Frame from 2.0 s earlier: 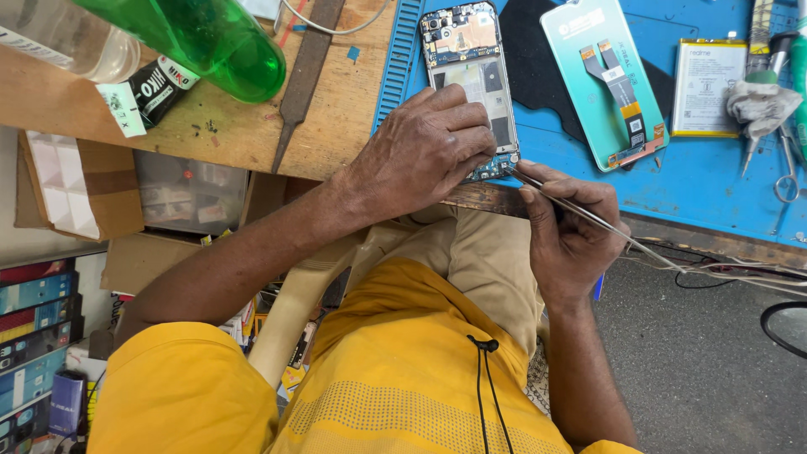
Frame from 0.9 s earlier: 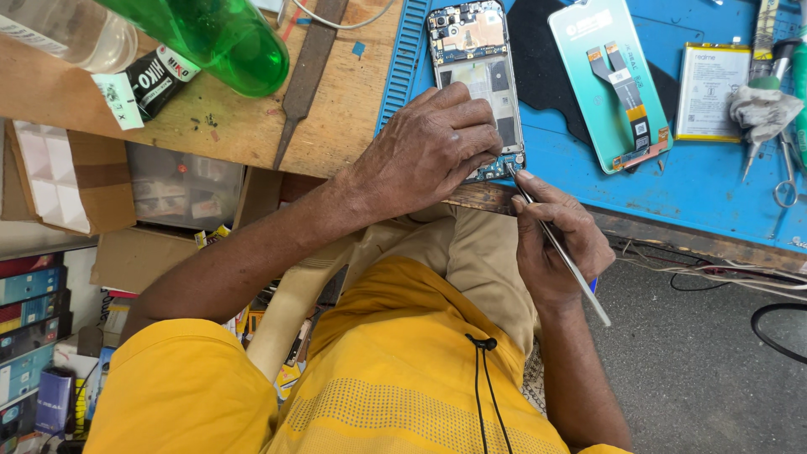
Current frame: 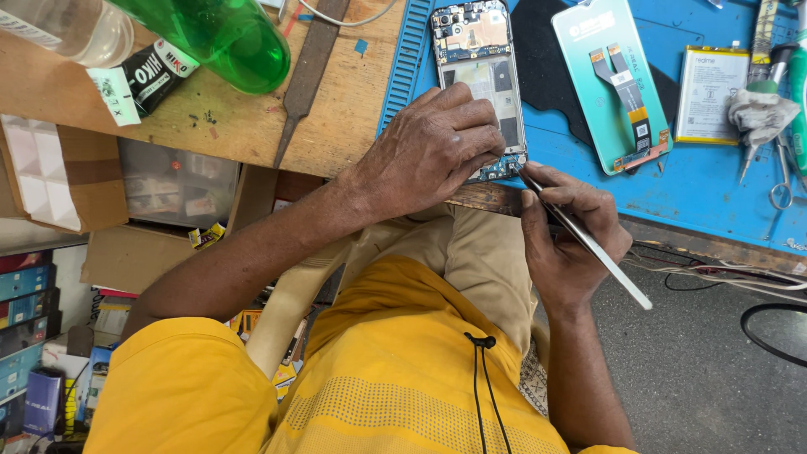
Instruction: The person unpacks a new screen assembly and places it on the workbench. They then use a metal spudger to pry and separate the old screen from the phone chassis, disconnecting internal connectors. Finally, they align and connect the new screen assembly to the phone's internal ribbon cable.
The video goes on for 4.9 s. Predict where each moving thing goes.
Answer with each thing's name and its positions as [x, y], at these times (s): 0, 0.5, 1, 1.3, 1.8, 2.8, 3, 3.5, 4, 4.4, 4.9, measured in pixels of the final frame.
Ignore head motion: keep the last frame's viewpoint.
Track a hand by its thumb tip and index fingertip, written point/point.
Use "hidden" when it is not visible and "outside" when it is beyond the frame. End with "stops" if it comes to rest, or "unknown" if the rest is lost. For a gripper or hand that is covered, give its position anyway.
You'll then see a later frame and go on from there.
long metal tweezers: [584, 238] [581, 233] [585, 235] [583, 231] [579, 234] [620, 228] [619, 228] [589, 229] stops
left hand: [496, 163]/[493, 149] [495, 162]/[492, 148] [495, 161]/[491, 147] [494, 160]/[491, 145] [494, 160]/[490, 148] [496, 157]/[505, 137] [502, 153]/[505, 131] [474, 197]/[475, 138] [468, 198]/[478, 147] [474, 195]/[478, 144] [488, 157]/[505, 143]
right hand: [526, 192]/[553, 193] [526, 188]/[551, 190] [528, 189]/[552, 189] [527, 186]/[550, 191] [524, 189]/[547, 191] [563, 186]/[596, 192] [562, 186]/[596, 192] [529, 189]/[552, 188] [527, 184]/[548, 184] stops

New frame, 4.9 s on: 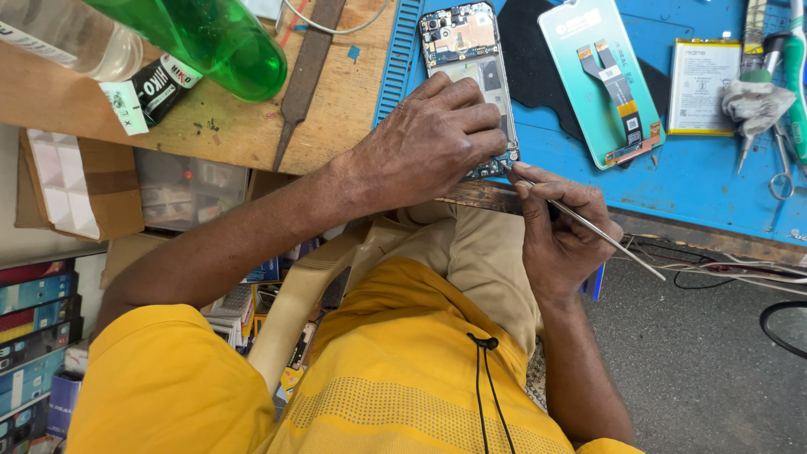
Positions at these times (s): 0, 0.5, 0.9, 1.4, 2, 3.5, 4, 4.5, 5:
long metal tweezers: [585, 223] [593, 223] [592, 224] [578, 228] [590, 229] [638, 158] [633, 170] [636, 178] [634, 183]
left hand: [484, 158]/[499, 143] [489, 153]/[493, 136] [496, 152]/[493, 135] [471, 194]/[476, 150] [473, 192]/[481, 146] [473, 191]/[500, 148] [470, 192]/[485, 152] stops
right hand: [522, 185]/[539, 186] [533, 182]/[556, 185] [528, 183]/[553, 183] [517, 187]/[540, 184] [534, 186]/[561, 186] [554, 145]/[573, 142] [549, 154]/[568, 159] [553, 154]/[574, 161] [554, 158]/[574, 163]

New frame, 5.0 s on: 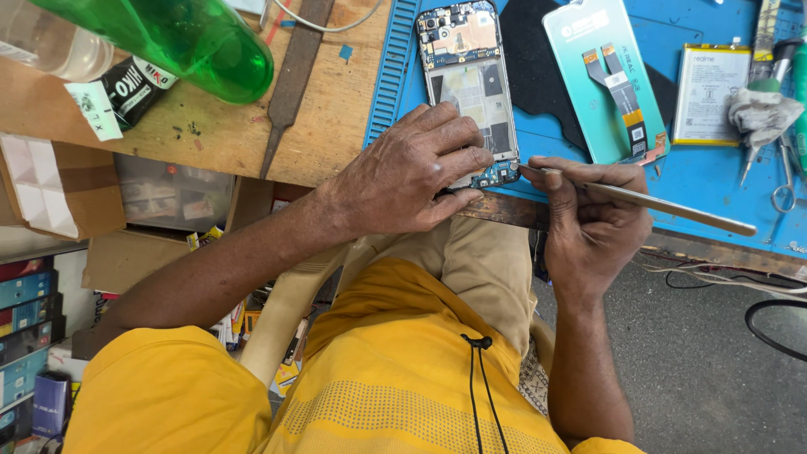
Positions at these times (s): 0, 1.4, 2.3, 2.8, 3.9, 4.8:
long metal tweezers: [637, 198] [641, 176] [629, 189] [630, 181] [640, 160] [648, 153]
right hand: [555, 168]/[576, 174] [553, 156]/[575, 159] [540, 162]/[561, 170] [538, 161]/[558, 166] [547, 152]/[571, 150] [561, 144]/[583, 144]

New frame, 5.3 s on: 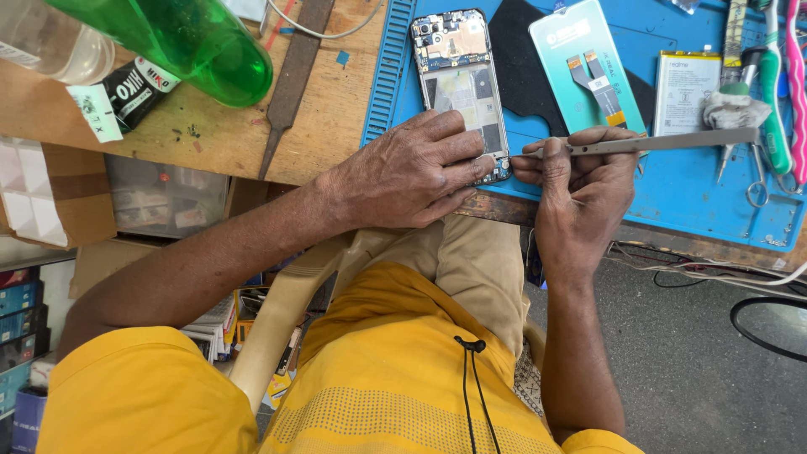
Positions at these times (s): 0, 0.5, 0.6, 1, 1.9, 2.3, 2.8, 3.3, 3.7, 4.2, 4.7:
long metal tweezers: [633, 145] [629, 160] [630, 157] [625, 159] [628, 155] [628, 155] [626, 154] [622, 157] stops
left hand: [466, 197]/[489, 163] [465, 198]/[492, 163] [465, 198]/[491, 163] [467, 197]/[491, 163] [462, 199]/[479, 163] [465, 196]/[482, 161] [462, 199]/[479, 163] [469, 199]/[473, 166] [468, 197]/[473, 167] [468, 196]/[473, 166] [466, 199]/[480, 164]
right hand: [555, 140]/[574, 138] [547, 147]/[569, 155] [545, 147]/[568, 152] [546, 143]/[564, 145] [541, 147]/[566, 148] [541, 150]/[565, 153] [540, 150]/[563, 153] [535, 152]/[561, 156] [527, 153]/[553, 159] [527, 155]/[552, 161] [531, 155]/[559, 159]

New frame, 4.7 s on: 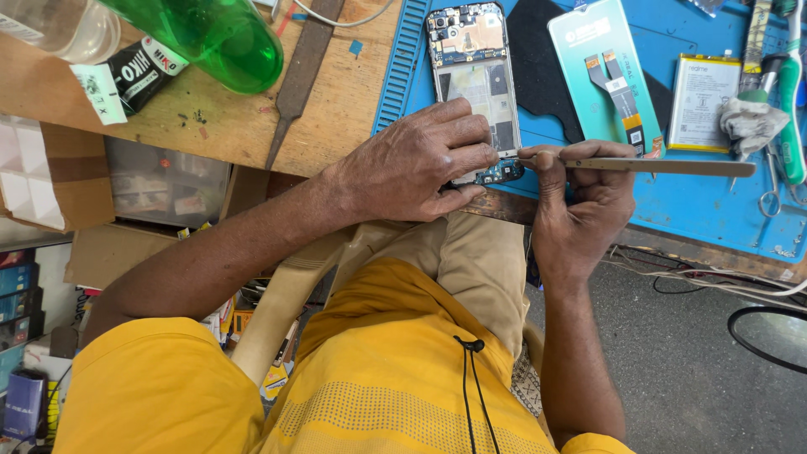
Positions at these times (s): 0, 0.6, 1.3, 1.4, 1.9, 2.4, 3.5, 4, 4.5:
long metal tweezers: [634, 164] [642, 175] [642, 160] [643, 149] [629, 145] [645, 151] [632, 139] [629, 146] [630, 156]
right hand: [542, 154]/[570, 160] [553, 157]/[580, 164] [549, 151]/[575, 156] [548, 148]/[574, 151] [535, 146]/[559, 145] [551, 146]/[580, 152] [541, 141]/[566, 143] [536, 145]/[559, 145] [540, 146]/[563, 153]

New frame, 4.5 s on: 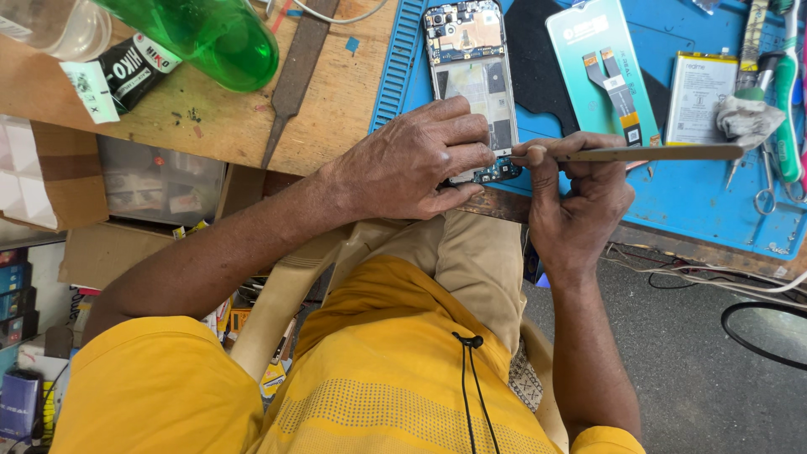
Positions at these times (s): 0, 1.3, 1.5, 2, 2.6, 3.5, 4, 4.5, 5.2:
long metal tweezers: [625, 154] [640, 125] [640, 130] [650, 140] [643, 152] [643, 154] [645, 160] [652, 165] [640, 155]
right hand: [536, 144]/[558, 150] [557, 127]/[579, 131] [555, 132]/[577, 138] [566, 135]/[587, 140] [556, 141]/[578, 149] [554, 143]/[576, 149] [560, 145]/[581, 153] [565, 143]/[586, 156] [557, 138]/[578, 145]

